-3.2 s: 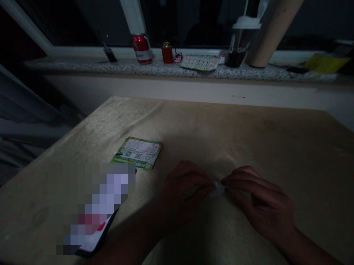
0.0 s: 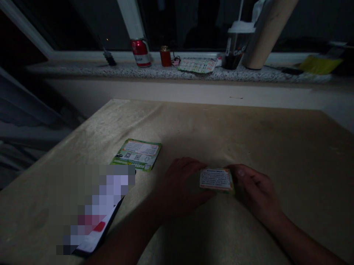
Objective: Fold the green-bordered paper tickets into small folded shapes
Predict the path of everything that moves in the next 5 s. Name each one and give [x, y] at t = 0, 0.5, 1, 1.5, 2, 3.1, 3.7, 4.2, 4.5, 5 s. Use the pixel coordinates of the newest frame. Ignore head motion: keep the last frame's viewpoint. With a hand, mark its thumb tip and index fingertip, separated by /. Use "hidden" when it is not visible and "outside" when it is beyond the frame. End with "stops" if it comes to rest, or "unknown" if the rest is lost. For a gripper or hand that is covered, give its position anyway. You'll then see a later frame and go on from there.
folded green-bordered paper ticket: [216, 180] [218, 179] [216, 179] [216, 182] [214, 189] [214, 186] stops
left hand: [213, 195]/[206, 169] [211, 185]/[203, 167] [201, 178]/[206, 152] [198, 187]/[211, 181] [204, 201]/[211, 193] [205, 189]/[205, 190] [206, 188]/[203, 190] stops
right hand: [235, 171]/[225, 176] [221, 185]/[224, 162] [228, 177]/[225, 160] [225, 174]/[220, 170] [220, 180]/[214, 178] [222, 195]/[211, 180] [220, 193]/[211, 181] [221, 195]/[211, 180] [221, 194]/[211, 179] [222, 195]/[208, 184]

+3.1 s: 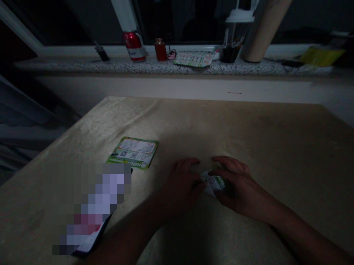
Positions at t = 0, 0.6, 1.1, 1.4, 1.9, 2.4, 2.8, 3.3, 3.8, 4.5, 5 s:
left hand: [203, 186]/[203, 187] [204, 185]/[201, 187] [204, 185]/[201, 186] [205, 184]/[202, 187] [204, 184]/[201, 187] [204, 187]/[207, 183] [203, 192]/[205, 182] [215, 198]/[205, 180] [200, 190]/[203, 183] [194, 187]/[202, 185] [204, 184]/[206, 176]
right hand: [220, 191]/[209, 177] [218, 190]/[209, 178] [219, 191]/[209, 177] [219, 191]/[209, 176] [220, 192]/[206, 181] [220, 192]/[204, 182] [223, 190]/[204, 181] [222, 189]/[203, 181] [218, 191]/[202, 181] [217, 189]/[208, 168] [218, 185]/[220, 154]

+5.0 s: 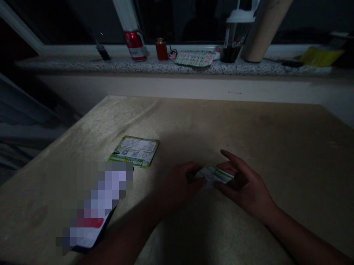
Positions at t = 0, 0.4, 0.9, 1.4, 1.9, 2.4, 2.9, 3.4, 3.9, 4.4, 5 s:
folded green-bordered paper ticket: [213, 176] [214, 174] [213, 175] [211, 174] [207, 180] [212, 171] [211, 165] [204, 164] [204, 175] [203, 181] [206, 174]
left hand: [204, 182]/[206, 175] [207, 178]/[205, 176] [207, 180]/[201, 179] [207, 177]/[206, 175] [214, 184]/[218, 182] [213, 184]/[214, 180] [211, 182]/[211, 173] [208, 177]/[197, 163] [191, 182]/[194, 166] [197, 183]/[202, 177] [201, 183]/[203, 179]
right hand: [218, 183]/[220, 153] [217, 182]/[223, 189] [218, 182]/[225, 192] [218, 180]/[224, 189] [217, 184]/[220, 193] [220, 178]/[223, 186] [217, 170]/[221, 183] [210, 165]/[208, 174] [218, 174]/[210, 172] [223, 180]/[213, 172] [221, 183]/[215, 179]

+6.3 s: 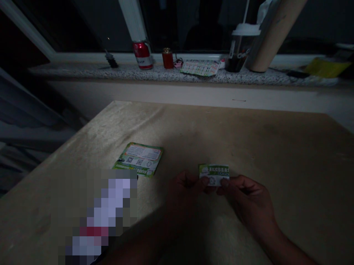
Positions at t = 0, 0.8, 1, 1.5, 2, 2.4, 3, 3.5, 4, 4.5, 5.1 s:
folded green-bordered paper ticket: [214, 175] [213, 174] [212, 174] [210, 175] [210, 176] [212, 175] [214, 173] [212, 173] [208, 179] [210, 185] [212, 187]
left hand: [208, 178]/[199, 186] [207, 176]/[194, 182] [205, 177]/[189, 183] [216, 186]/[196, 164] [216, 187]/[199, 165] [215, 184]/[199, 162] [211, 182]/[199, 161] [205, 182]/[198, 154] [203, 185]/[210, 187] [204, 194]/[209, 195] [204, 202]/[212, 201]
right hand: [223, 183]/[224, 189] [222, 182]/[222, 183] [220, 182]/[220, 196] [218, 183]/[221, 198] [218, 184]/[220, 198] [221, 183]/[222, 195] [221, 184]/[222, 197] [219, 184]/[223, 197] [219, 187]/[215, 192] [220, 188]/[214, 181] [224, 191]/[215, 182]

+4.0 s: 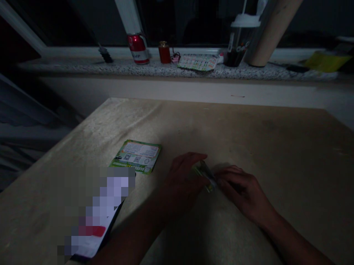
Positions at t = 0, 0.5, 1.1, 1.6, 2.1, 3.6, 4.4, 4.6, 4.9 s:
folded green-bordered paper ticket: [206, 175] [208, 181] [210, 183] [211, 179] stops
left hand: [201, 181]/[208, 184] [203, 190]/[208, 191] [203, 199]/[210, 197] [207, 186]/[206, 185] [205, 183]/[201, 184] [205, 182]/[201, 178] [215, 191]/[205, 179] [213, 189]/[204, 180] [207, 190]/[203, 183]
right hand: [217, 183]/[213, 188] [218, 184]/[212, 177] [222, 186]/[214, 178] [222, 187]/[213, 178] [223, 186]/[214, 178] [222, 190]/[205, 179] [224, 187]/[206, 180] [223, 187]/[206, 180] [218, 188]/[205, 180]

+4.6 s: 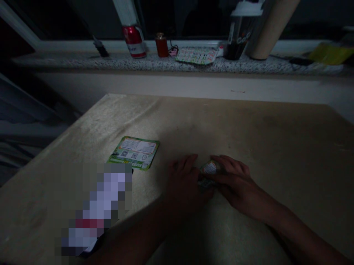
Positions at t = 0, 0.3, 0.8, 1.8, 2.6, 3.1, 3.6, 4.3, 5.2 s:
folded green-bordered paper ticket: [208, 173] [208, 173] [207, 174] [209, 175] [213, 182] [211, 182] [216, 179] [210, 186] [208, 181]
left hand: [211, 185]/[202, 176] [204, 186]/[201, 180] [197, 182]/[197, 181] [204, 189]/[208, 181] [209, 187]/[210, 186] [199, 179]/[199, 183] [208, 183]/[210, 177] [205, 175]/[202, 181] [200, 180]/[204, 173]
right hand: [221, 183]/[204, 177] [216, 184]/[203, 176] [217, 185]/[205, 177] [219, 189]/[204, 175] [217, 184]/[216, 187] [220, 184]/[218, 185] [219, 182]/[216, 183] [211, 189]/[215, 178] [216, 187]/[209, 183]

